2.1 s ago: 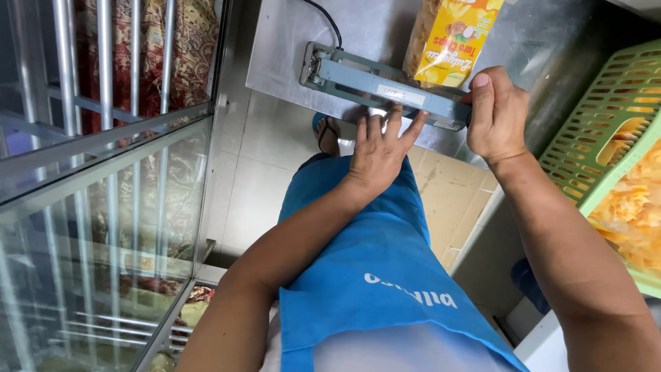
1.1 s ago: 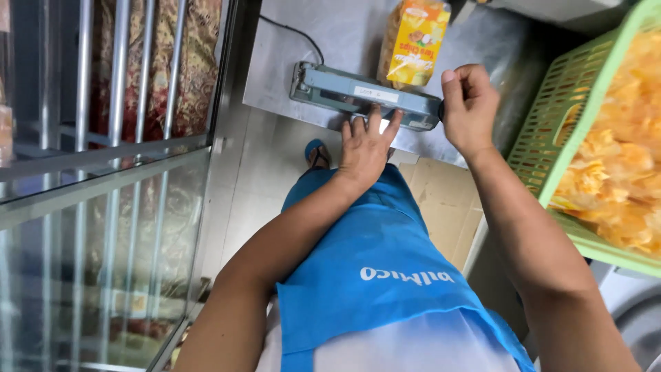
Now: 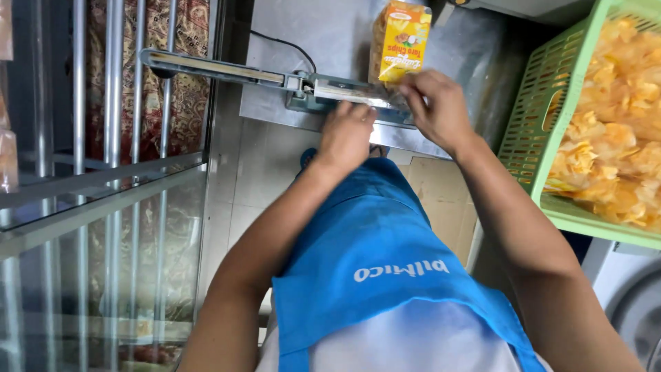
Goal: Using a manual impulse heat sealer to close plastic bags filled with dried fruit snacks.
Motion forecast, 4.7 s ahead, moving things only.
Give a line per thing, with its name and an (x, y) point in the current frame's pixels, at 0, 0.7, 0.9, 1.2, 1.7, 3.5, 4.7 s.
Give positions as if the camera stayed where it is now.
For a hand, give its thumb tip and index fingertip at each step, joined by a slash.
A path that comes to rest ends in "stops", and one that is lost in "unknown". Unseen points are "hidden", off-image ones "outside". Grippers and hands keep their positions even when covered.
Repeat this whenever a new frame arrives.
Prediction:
yellow-labelled taro chips bag: (401, 45) (403, 48) (404, 48) (403, 47) (391, 35) hidden hidden
left hand: (361, 133)/(374, 110) (421, 41)/(399, 31) (421, 44)/(399, 32) (421, 44)/(400, 30) (404, 23)/(391, 18) unknown
right hand: (402, 88)/(396, 85) (406, 115)/(401, 102) (405, 113)/(401, 101) (406, 110)/(402, 101) (417, 92)/(415, 87) (515, 130)/(514, 120) outside

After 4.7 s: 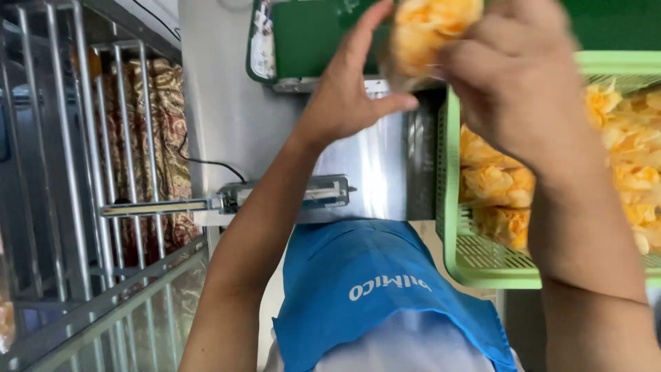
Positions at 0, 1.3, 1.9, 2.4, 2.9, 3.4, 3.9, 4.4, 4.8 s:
yellow-labelled taro chips bag: (429, 33) (352, 13) (355, 21) outside (361, 7) (339, 7) (344, 1) outside (337, 1)
left hand: (411, 103)/(385, 9) (370, 51)/outside (363, 72)/outside (306, 12)/outside (347, 38)/outside (339, 27)/outside outside outside (365, 53)/outside
right hand: (441, 53)/(440, 69) (350, 52)/outside outside (398, 34)/outside (365, 44)/outside (361, 18)/outside outside outside (352, 3)/(360, 2)

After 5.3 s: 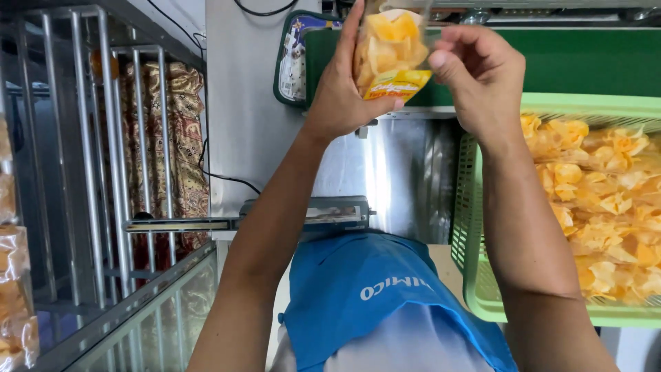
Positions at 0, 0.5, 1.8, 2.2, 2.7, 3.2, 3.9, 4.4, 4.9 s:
yellow-labelled taro chips bag: (393, 54) (386, 55) (378, 50) (386, 49) (388, 48) (382, 58) (388, 68) (391, 72) (397, 72)
left hand: (402, 98)/(358, 1) (393, 97)/(345, 11) (376, 73)/(372, 58) (381, 68)/(369, 51) (384, 55)/(377, 43) (385, 77)/(383, 77) (388, 76)/(382, 76) (370, 76)/(370, 39) (384, 47)/(380, 33)
right hand: (429, 55)/(438, 36) (414, 81)/(421, 58) (392, 71)/(393, 58) (397, 66)/(406, 48) (404, 57)/(412, 46) (395, 80)/(399, 82) (398, 76)/(405, 73) (407, 80)/(412, 68) (412, 65)/(421, 57)

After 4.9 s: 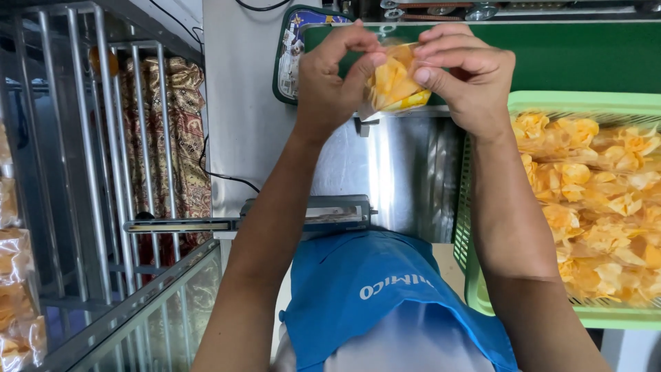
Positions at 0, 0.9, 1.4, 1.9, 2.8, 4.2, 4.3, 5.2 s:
yellow-labelled taro chips bag: (396, 80) (395, 86) (387, 88) (376, 88) (385, 77) stops
left hand: (382, 55)/(378, 41) (392, 54)/(369, 51) (385, 62)/(384, 62) (369, 51)/(367, 58) (393, 78)/(382, 71) (371, 45)/(374, 35) (375, 47)/(374, 34) (375, 35)/(375, 19)
right hand: (411, 72)/(421, 64) (410, 61)/(418, 63) (424, 80)/(429, 49) (392, 65)/(396, 59) (397, 72)/(407, 62) (411, 36)/(409, 36) stops

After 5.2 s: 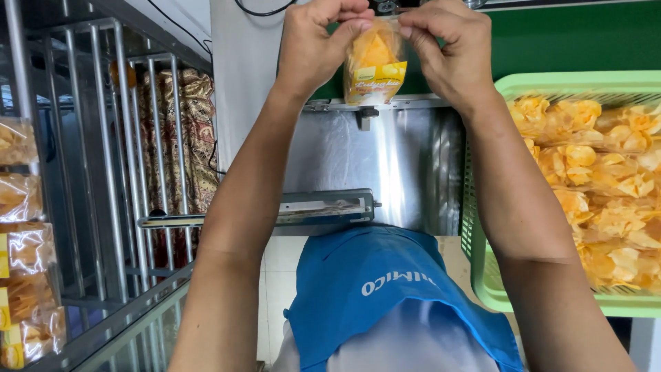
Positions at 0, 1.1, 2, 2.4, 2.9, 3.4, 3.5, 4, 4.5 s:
yellow-labelled taro chips bag: (375, 63) (375, 66) (375, 88) (347, 173) (322, 176) (324, 195) (322, 196) stops
left hand: (367, 21)/(366, 6) (371, 32)/(368, 26) (357, 77)/(367, 68) (328, 134)/(333, 133) (322, 186)/(319, 179) (309, 212)/(318, 210) (309, 215)/(317, 216) (317, 226)/(319, 216) (321, 235)/(328, 216)
right hand: (402, 23)/(399, 22) (404, 27)/(397, 24) (403, 66)/(399, 66) (373, 137)/(364, 134) (341, 189)/(340, 191) (336, 219)/(330, 217) (337, 219)/(330, 215) (333, 220)/(330, 217) (335, 223)/(334, 222)

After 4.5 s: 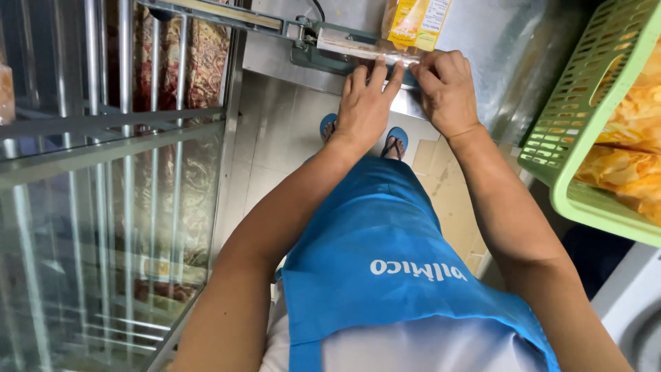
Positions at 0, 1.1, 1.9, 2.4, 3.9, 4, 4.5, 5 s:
blue-grey heat sealer lever arm: (217, 12) (238, 25) (370, 45) (368, 47) (372, 43) stops
yellow-labelled taro chips bag: (415, 22) (425, 9) (422, 4) outside outside stops
left hand: (375, 92)/(398, 63) (389, 111)/(388, 84) (379, 109)/(406, 65) (385, 111)/(405, 67) (398, 121)/(409, 74) stops
right hand: (415, 67)/(414, 64) (263, 37)/(255, 28) (420, 22)/(448, 43) (424, 25)/(447, 47) (440, 26)/(451, 55) stops

